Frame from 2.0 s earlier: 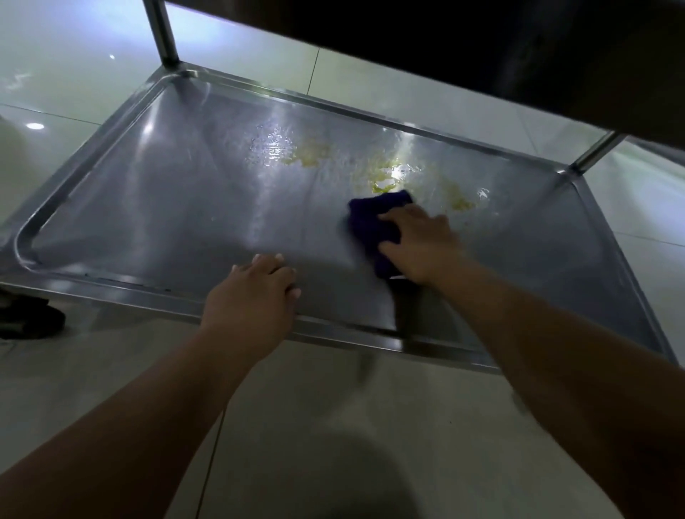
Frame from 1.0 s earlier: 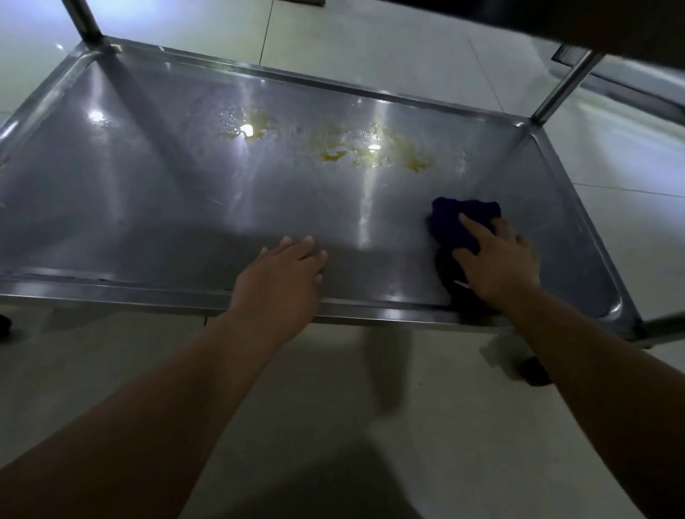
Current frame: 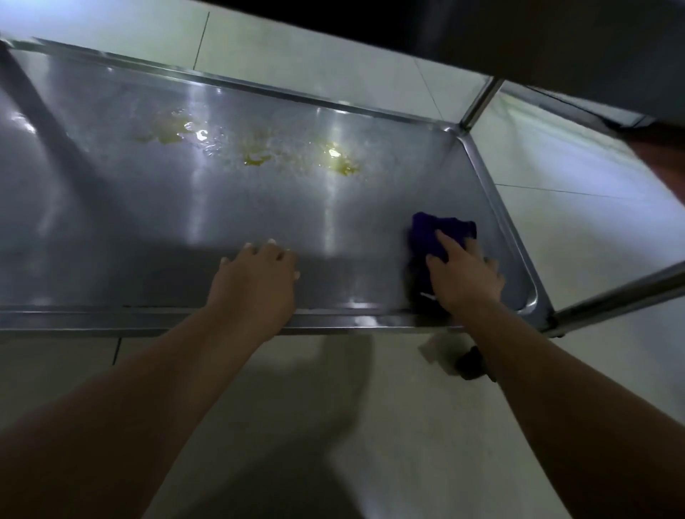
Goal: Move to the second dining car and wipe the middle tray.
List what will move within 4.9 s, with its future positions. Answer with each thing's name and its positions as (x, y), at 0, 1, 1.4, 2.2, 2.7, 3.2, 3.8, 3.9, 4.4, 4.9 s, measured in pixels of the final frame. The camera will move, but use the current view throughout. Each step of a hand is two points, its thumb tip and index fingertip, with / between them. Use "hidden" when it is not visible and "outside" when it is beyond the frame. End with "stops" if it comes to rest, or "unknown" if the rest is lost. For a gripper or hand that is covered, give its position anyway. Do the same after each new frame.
purple cleaning cloth: (441, 251) (359, 205) (432, 228) (499, 263) (441, 207) (422, 221) (434, 299) (432, 307) outside hidden
left hand: (288, 273)/(286, 256) (307, 269)/(296, 253) (306, 271)/(294, 257) (374, 287)/(373, 268) (375, 286)/(369, 270) (373, 287)/(370, 264) (358, 303)/(360, 266) (354, 310)/(354, 284) unknown
right hand: (433, 254)/(442, 227) (349, 217)/(352, 186) (427, 243)/(430, 212) (493, 276)/(499, 245) (432, 218)/(436, 188) (422, 236)/(419, 205) (426, 311)/(433, 276) (431, 314)/(431, 284) outside unknown

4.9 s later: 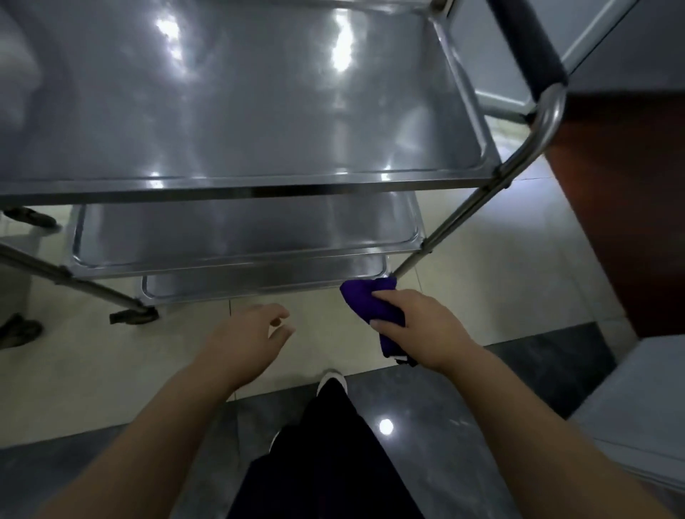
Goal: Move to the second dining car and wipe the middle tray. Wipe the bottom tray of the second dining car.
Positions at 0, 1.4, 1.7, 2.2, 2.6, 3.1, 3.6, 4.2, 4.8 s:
purple cleaning cloth: (377, 309) outside outside outside outside outside outside outside outside
left hand: (292, 320)/(289, 309) (672, 118)/(649, 121) (651, 40)/(631, 46) outside outside outside outside outside outside
right hand: (372, 318)/(372, 286) outside outside outside outside outside outside outside outside

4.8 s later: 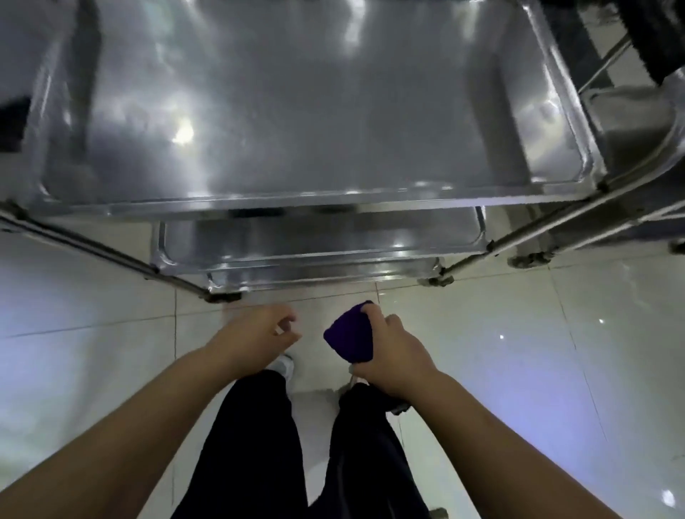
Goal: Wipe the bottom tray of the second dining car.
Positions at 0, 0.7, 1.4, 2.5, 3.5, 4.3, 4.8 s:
purple cleaning cloth: (355, 336) (285, 313) (256, 285) (246, 241) (238, 250) (298, 225) (306, 239)
left hand: (301, 331)/(298, 318) (227, 338)/(226, 332) (225, 299)/(225, 290) (229, 306)/(230, 297) (227, 306)/(230, 298) (268, 287)/(259, 282) (270, 287)/(259, 285)
right hand: (351, 365)/(360, 305) (282, 323)/(282, 288) (256, 289)/(252, 273) (242, 244)/(241, 229) (236, 254)/(230, 242) (294, 230)/(295, 216) (304, 245)/(303, 231)

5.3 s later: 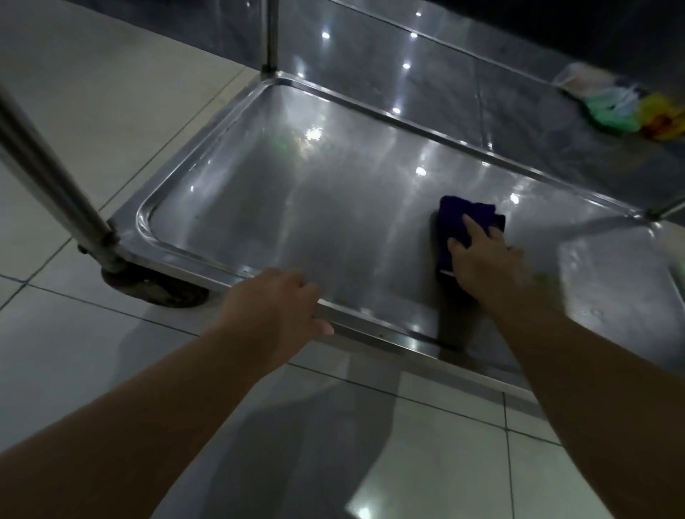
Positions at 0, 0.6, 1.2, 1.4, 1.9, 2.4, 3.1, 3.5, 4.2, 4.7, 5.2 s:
purple cleaning cloth: (469, 232) (419, 270) (462, 303) (492, 312) (536, 288) (548, 276) (631, 324) (620, 340) (631, 332) (649, 382) outside
left hand: (343, 315)/(317, 292) (352, 319)/(314, 292) (338, 315)/(299, 293) (355, 322)/(309, 294) (449, 353)/(425, 325) (488, 368)/(444, 326) (547, 394)/(481, 343) (568, 404)/(531, 371) (597, 404)/(541, 363) (595, 407)/(543, 371) (561, 398)/(550, 379)
right hand: (453, 238)/(470, 214) (412, 283)/(415, 248) (467, 321)/(465, 284) (475, 318)/(489, 285) (518, 295)/(531, 267) (532, 282)/(540, 256) (632, 337)/(635, 306) (627, 357)/(621, 321) (622, 346)/(624, 312) (657, 405)/(652, 367) outside

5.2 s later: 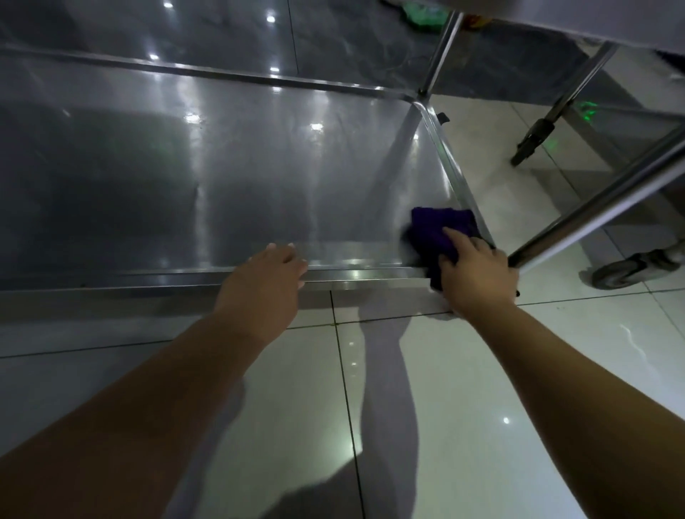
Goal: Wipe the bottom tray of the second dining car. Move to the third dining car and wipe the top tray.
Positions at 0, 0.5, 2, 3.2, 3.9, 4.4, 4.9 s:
purple cleaning cloth: (444, 241) (365, 253) hidden hidden hidden hidden hidden
left hand: (302, 274)/(304, 263) (233, 277)/(229, 272) unknown
right hand: (443, 253)/(448, 223) (364, 267)/(373, 233) unknown

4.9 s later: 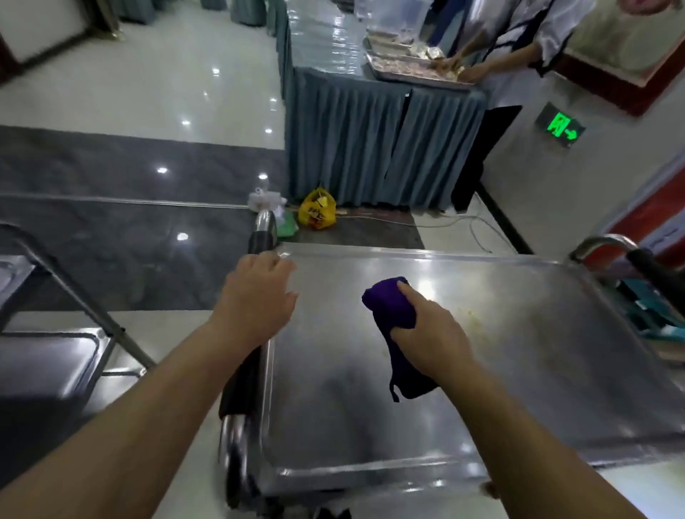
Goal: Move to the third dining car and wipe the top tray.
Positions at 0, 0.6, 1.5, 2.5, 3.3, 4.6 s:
purple cleaning cloth: (400, 330) (323, 301) (310, 271) (330, 303) (287, 414) (373, 426)
left hand: (294, 289)/(290, 267) (271, 277)/(261, 252) (266, 286)/(257, 257) (269, 340)/(250, 305) (253, 377)/(238, 342) (246, 440)/(233, 399)
right hand: (393, 323)/(402, 275) (319, 315)/(317, 288) (294, 276)/(293, 254) (322, 310)/(318, 286) (275, 449)/(257, 415) (364, 443)/(361, 404)

